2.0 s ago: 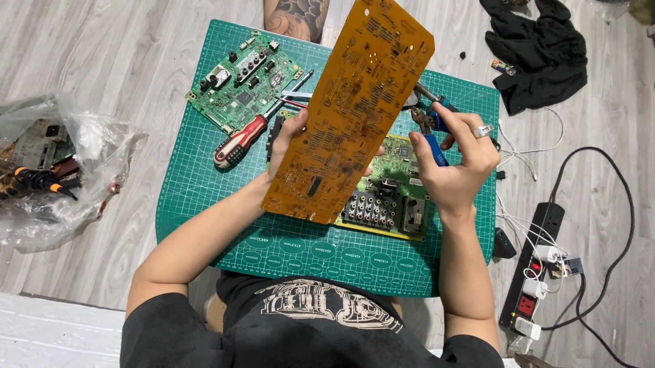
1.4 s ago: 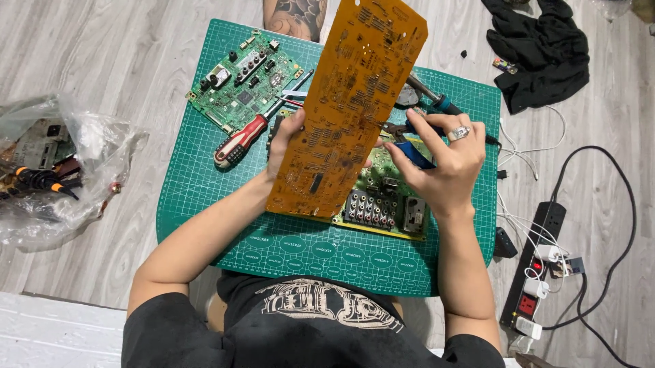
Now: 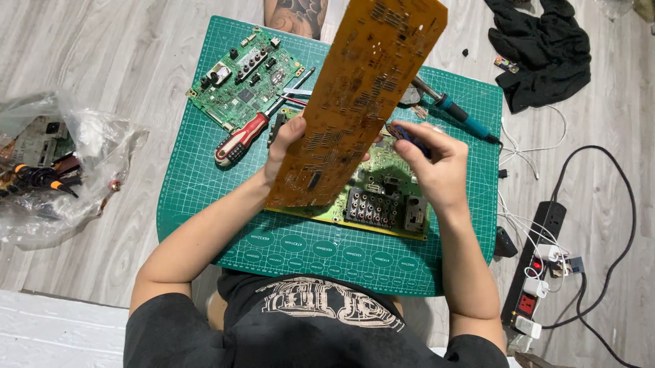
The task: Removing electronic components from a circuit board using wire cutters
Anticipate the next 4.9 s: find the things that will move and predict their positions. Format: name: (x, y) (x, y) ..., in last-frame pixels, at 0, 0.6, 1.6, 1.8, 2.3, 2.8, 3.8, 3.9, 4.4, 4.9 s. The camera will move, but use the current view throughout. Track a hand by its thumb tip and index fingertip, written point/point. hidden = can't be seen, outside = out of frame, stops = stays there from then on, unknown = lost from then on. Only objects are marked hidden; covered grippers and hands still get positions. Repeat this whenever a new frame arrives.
left hand: (306, 107)/(367, 108) (303, 97)/(369, 112) (320, 121)/(364, 111) (312, 116)/(372, 117) (306, 112)/(371, 123) (305, 114)/(357, 114) (309, 112)/(370, 134) (301, 107)/(364, 123) (315, 104)/(366, 119) (303, 107)/(357, 113)
right hand: (390, 143)/(391, 123) (389, 136)/(411, 110) (386, 138)/(397, 117) (391, 143)/(394, 126) (390, 139)/(407, 112) (385, 136)/(401, 113) (388, 143)/(403, 115) (383, 140)/(400, 112) (384, 141)/(397, 119) (390, 152)/(390, 134)

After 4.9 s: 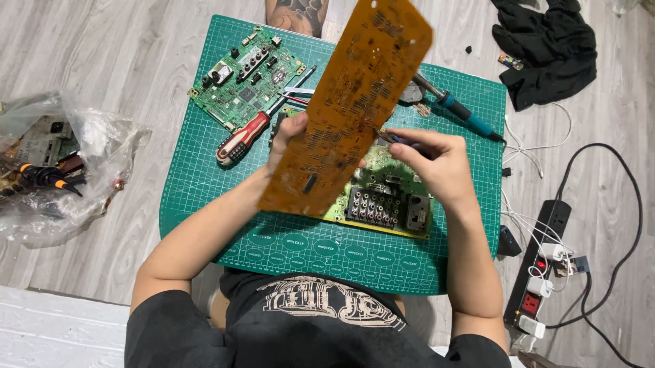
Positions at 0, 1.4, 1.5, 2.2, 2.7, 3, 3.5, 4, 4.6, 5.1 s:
blue-handled wire cutters: (402, 143) (385, 140) (386, 141) (387, 141) (391, 136) (402, 134) (393, 132) stops
left hand: (304, 108)/(358, 113) (297, 124)/(352, 112) (298, 120)/(353, 109) (294, 113)/(347, 106) (294, 108)/(345, 103) (292, 105)/(343, 100) (306, 91)/(355, 96) (309, 104)/(352, 99) (319, 119)/(355, 99) (306, 110)/(365, 116)
right hand: (392, 152)/(392, 134) (372, 142)/(386, 118) (374, 143)/(383, 121) (374, 144)/(380, 120) (377, 141)/(387, 118) (389, 140)/(394, 117) (376, 131)/(396, 109) (376, 133)/(397, 109) (375, 135)/(392, 112) (393, 138)/(388, 123)

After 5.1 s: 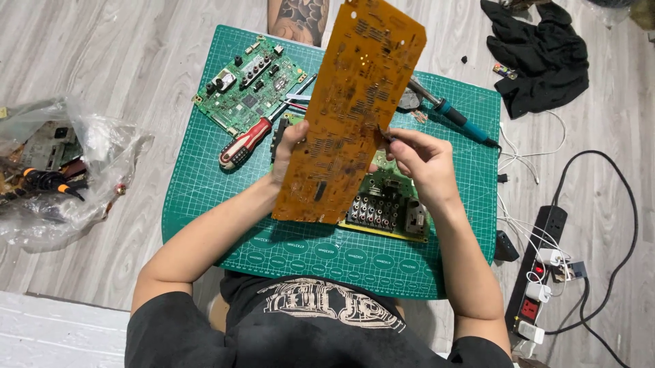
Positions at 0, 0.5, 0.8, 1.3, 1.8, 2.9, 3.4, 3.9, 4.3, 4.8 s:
left hand: (309, 116)/(366, 122) (315, 115)/(365, 122) (311, 120)/(361, 118) (324, 125)/(359, 98) (308, 117)/(370, 133) (312, 121)/(372, 134) (302, 122)/(371, 145) (310, 121)/(367, 116) (320, 140)/(355, 111) (308, 127)/(366, 126)
right hand: (393, 143)/(389, 130) (383, 139)/(400, 115) (382, 138)/(400, 117) (386, 144)/(394, 124) (383, 143)/(397, 117) (381, 142)/(400, 116) (379, 146)/(398, 121) (381, 145)/(395, 125) (379, 144)/(395, 121) (382, 152)/(392, 128)

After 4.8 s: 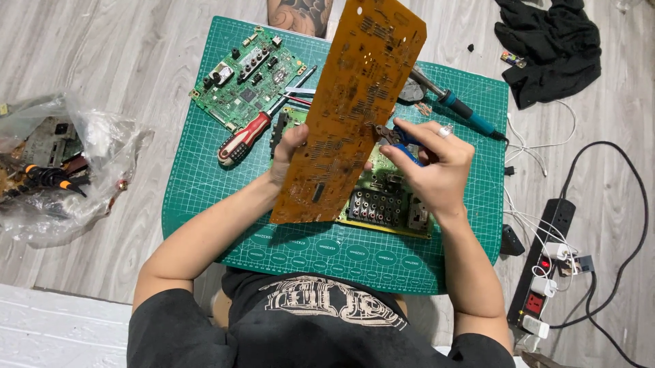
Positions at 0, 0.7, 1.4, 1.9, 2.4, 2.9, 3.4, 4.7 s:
left hand: (308, 121)/(369, 119) (312, 112)/(373, 128) (313, 118)/(364, 119) (307, 114)/(367, 117) (311, 125)/(362, 106) (321, 156)/(362, 92) (330, 143)/(367, 103) (328, 139)/(365, 100)
right hand: (386, 146)/(397, 121) (383, 140)/(400, 113) (382, 149)/(391, 127) (402, 146)/(388, 135) (382, 147)/(391, 122) (378, 140)/(397, 114) stops

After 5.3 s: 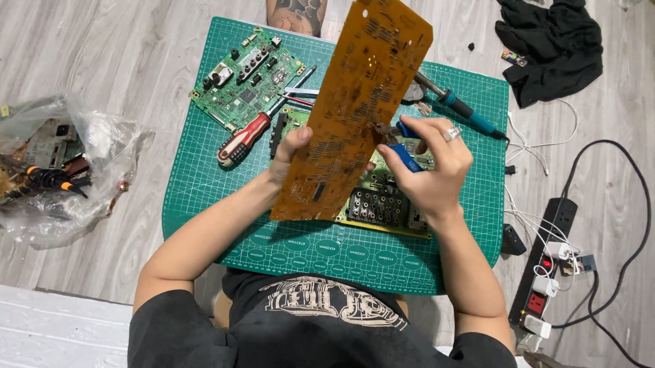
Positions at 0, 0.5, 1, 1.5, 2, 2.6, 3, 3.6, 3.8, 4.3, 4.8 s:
long orange-brown circuit board: (352, 109) (353, 109) (353, 109) (350, 109) (347, 112) (345, 119) stops
blue-handled wire cutters: (399, 141) (396, 146) (395, 145) (391, 139) (404, 133) (410, 132) (431, 120) (432, 115) (429, 116) (432, 115) (438, 115)
left hand: (314, 130)/(372, 118) (307, 126)/(367, 124) (312, 125)/(370, 122) (322, 121)/(358, 112) (318, 103)/(369, 110) (314, 109)/(367, 120) (315, 118)/(365, 118) (320, 116)/(376, 127) (321, 121)/(371, 121) (317, 115)/(374, 118) (313, 114)/(370, 122)
right hand: (380, 141)/(400, 116) (376, 145)/(400, 119) (376, 145)/(399, 120) (377, 137)/(395, 118) (388, 139)/(395, 124) (388, 133)/(413, 109) (407, 117)/(438, 98) (413, 109)/(443, 96) (413, 111)/(440, 100) (414, 109)/(439, 94) (419, 115)/(438, 101)

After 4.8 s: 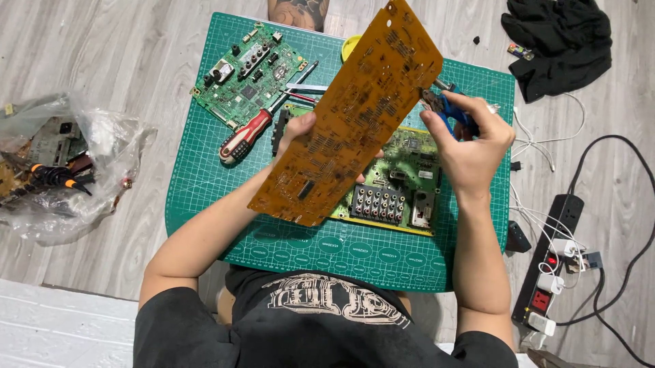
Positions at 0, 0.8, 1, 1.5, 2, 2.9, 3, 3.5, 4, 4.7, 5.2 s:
long orange-brown circuit board: (347, 117) (349, 116) (346, 112) (352, 117) (356, 122) (353, 116) (353, 116) (359, 121) (360, 120) (371, 132) (368, 131)
left hand: (314, 110)/(372, 117) (311, 135)/(366, 105) (314, 132)/(365, 105) (313, 134)/(365, 102) (326, 153)/(363, 95) (311, 131)/(367, 114) (314, 131)/(368, 113) (331, 152)/(363, 93) (331, 152)/(364, 91) (350, 180)/(367, 90) (348, 175)/(371, 93)
right hand: (423, 109)/(443, 94) (450, 106)/(443, 98) (435, 106)/(450, 89) (420, 105)/(451, 81) (413, 106)/(442, 89) (424, 103)/(446, 82) (419, 106)/(444, 82) (416, 103)/(445, 84) (416, 106)/(443, 85) (413, 104)/(439, 85) (416, 106)/(427, 93)

